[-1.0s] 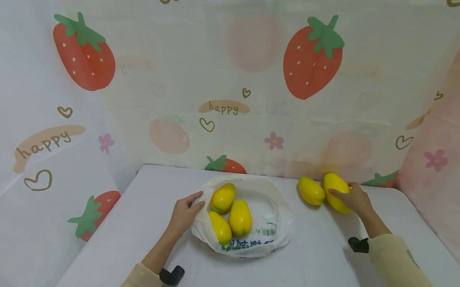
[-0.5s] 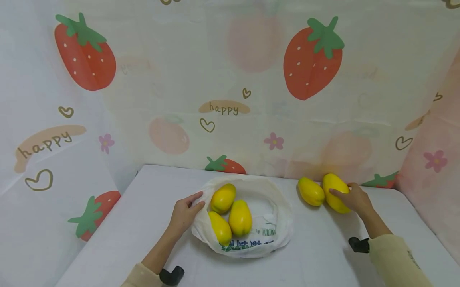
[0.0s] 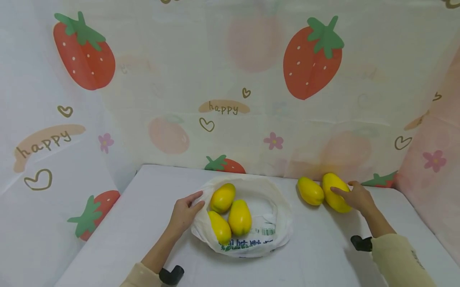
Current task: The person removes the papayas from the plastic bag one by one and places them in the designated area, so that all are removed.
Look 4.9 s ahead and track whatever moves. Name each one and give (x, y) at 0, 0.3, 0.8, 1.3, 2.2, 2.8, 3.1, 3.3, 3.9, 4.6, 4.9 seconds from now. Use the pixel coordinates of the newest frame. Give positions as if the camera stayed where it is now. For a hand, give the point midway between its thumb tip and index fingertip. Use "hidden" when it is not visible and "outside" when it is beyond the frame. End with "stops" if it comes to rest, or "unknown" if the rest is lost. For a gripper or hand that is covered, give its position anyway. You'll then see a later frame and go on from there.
right hand: (332, 183) (332, 177) (316, 173) (305, 172) (289, 173) (276, 176) (268, 179) (263, 181) (250, 189) (241, 198) (239, 201)

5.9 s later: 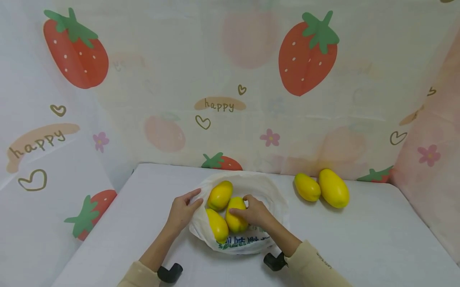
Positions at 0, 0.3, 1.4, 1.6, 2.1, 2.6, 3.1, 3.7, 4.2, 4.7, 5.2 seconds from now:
yellow papaya: (237, 215) (238, 215) (242, 212) (244, 212) (249, 209) (254, 205) (259, 200) (266, 195) (275, 189) (286, 183) (296, 177)
right hand: (234, 202) (234, 203) (236, 200) (239, 201) (243, 199) (248, 195) (253, 191) (259, 186) (268, 180) (278, 174) (287, 168)

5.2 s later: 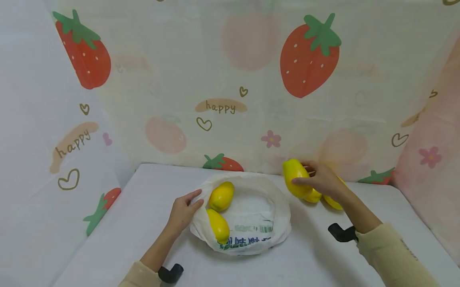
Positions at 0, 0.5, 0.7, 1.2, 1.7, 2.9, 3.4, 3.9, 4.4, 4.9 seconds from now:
yellow papaya: (298, 179) (308, 173) (313, 172) (321, 171) (329, 169) (353, 171) (360, 175) (365, 183) (363, 189) (362, 195)
right hand: (288, 170) (299, 165) (303, 164) (311, 162) (319, 161) (342, 163) (349, 169) (354, 175) (353, 181) (350, 185)

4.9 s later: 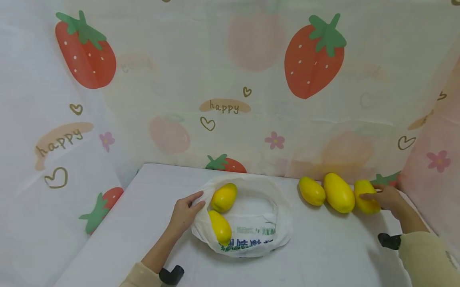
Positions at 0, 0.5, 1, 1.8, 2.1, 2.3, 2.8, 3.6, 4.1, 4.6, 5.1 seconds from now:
right hand: (354, 187) (354, 191) (354, 191) (358, 190) (360, 190) (360, 190) (362, 182) (332, 171) (308, 175) (282, 177) (259, 183)

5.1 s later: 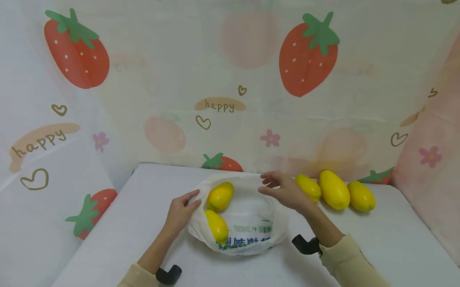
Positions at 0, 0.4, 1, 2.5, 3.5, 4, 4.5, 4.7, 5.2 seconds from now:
right hand: (255, 181) (244, 186) (232, 193) (214, 213) (213, 217) (216, 216) (220, 216) stops

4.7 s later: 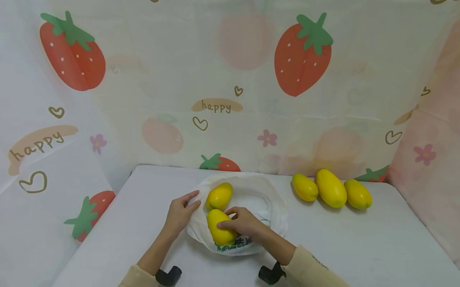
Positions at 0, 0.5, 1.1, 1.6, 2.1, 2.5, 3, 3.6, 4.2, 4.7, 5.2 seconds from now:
yellow papaya: (221, 227) (223, 227) (226, 226) (227, 225) (228, 223) (230, 220) (233, 215) (238, 209) (246, 204) (251, 202) (256, 199)
right hand: (219, 216) (221, 216) (223, 214) (224, 213) (225, 212) (227, 208) (230, 204) (235, 198) (242, 193) (248, 191) (252, 187)

